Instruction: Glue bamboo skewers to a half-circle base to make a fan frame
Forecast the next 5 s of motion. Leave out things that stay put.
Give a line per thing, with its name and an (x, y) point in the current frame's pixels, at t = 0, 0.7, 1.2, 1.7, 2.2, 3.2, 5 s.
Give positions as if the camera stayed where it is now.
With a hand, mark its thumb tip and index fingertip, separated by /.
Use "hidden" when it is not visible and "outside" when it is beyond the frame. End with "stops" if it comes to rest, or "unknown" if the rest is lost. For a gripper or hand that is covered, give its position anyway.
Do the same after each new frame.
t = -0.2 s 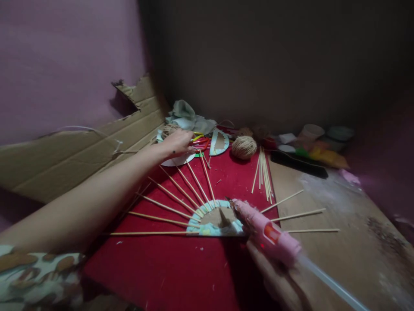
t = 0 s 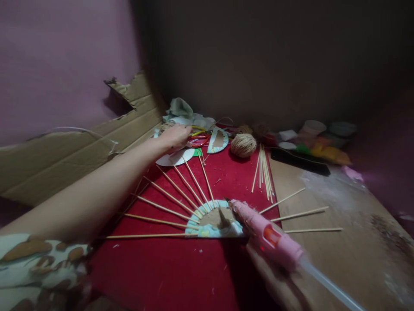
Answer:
pink hot glue gun: (269, 235) (269, 233) (269, 234) (269, 234) (270, 235) (272, 234) (381, 206)
left hand: (192, 145)/(191, 136) (206, 172)/(208, 181) (206, 176)/(207, 182) (193, 154)/(200, 157) (213, 197)/(211, 199) (214, 199)/(212, 201) (273, 179)/(266, 173)
right hand: (242, 232)/(233, 206) (251, 241)/(241, 204) (251, 243)/(238, 206) (250, 239)/(241, 203) (250, 244)/(240, 209) (250, 241)/(243, 205) (356, 205)/(328, 208)

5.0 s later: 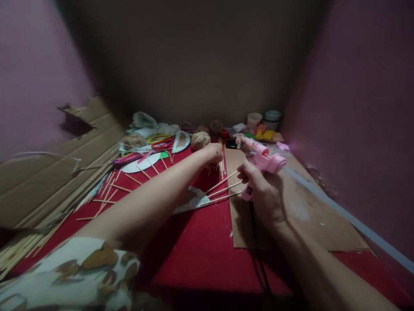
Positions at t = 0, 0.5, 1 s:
pink hot glue gun: (260, 157) (250, 166) (222, 186)
bamboo skewer: (219, 161) (198, 140) (176, 162)
left hand: (226, 163)/(222, 160) (193, 158)/(204, 142) (177, 176)/(185, 170)
right hand: (246, 160)/(242, 168) (238, 170)/(234, 180) (210, 194)/(209, 200)

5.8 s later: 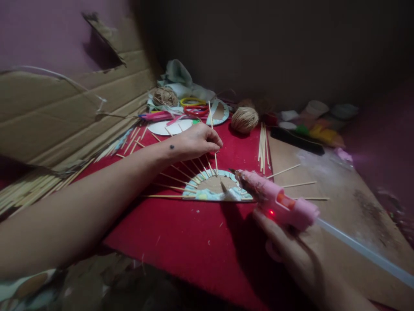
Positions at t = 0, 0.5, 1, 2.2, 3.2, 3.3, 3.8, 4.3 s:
bamboo skewer: (213, 138) (213, 143) (210, 144) (217, 139) (213, 148) stops
left hand: (216, 150)/(220, 149) (218, 152)/(221, 151) (214, 148)/(214, 152) (220, 105)/(217, 103) (215, 162)/(215, 163) (215, 163)/(216, 164) (214, 164)/(215, 168) (215, 166)/(215, 169)
right hand: (255, 204)/(242, 176) (248, 212)/(243, 179) unknown

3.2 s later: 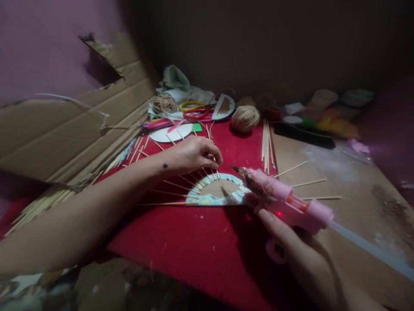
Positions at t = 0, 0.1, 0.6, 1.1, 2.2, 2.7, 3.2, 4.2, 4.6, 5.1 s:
pink hot glue gun: (289, 204) (288, 203) (287, 202) (287, 202) hidden (403, 185) (410, 179) (385, 176) (382, 177) (375, 177)
bamboo skewer: hidden hidden hidden hidden hidden hidden hidden (267, 144) (258, 149) (266, 154)
left hand: (216, 166)/(217, 166) (216, 166)/(218, 167) (216, 167)/(217, 171) (217, 169)/(217, 173) (194, 122)/(197, 122) (260, 142)/(265, 147) unknown
right hand: (259, 206)/(253, 175) (260, 211)/(256, 181) (257, 210)/(252, 183) (261, 209)/(251, 188) unknown

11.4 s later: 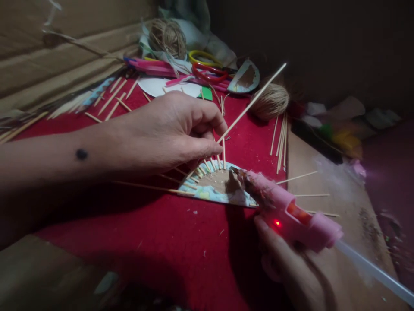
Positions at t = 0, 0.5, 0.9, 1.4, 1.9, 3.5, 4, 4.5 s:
pink hot glue gun: hidden (288, 215) (290, 213) (292, 210) (344, 235) hidden hidden (340, 220)
bamboo skewer: (243, 114) (241, 114) (228, 125) (223, 129) (233, 126) (236, 133) stops
left hand: (223, 148)/(223, 146) (224, 143)/(220, 147) (221, 141)/(224, 133) (220, 145)/(237, 119) (240, 138)/(240, 141) (232, 141)/(229, 148) stops

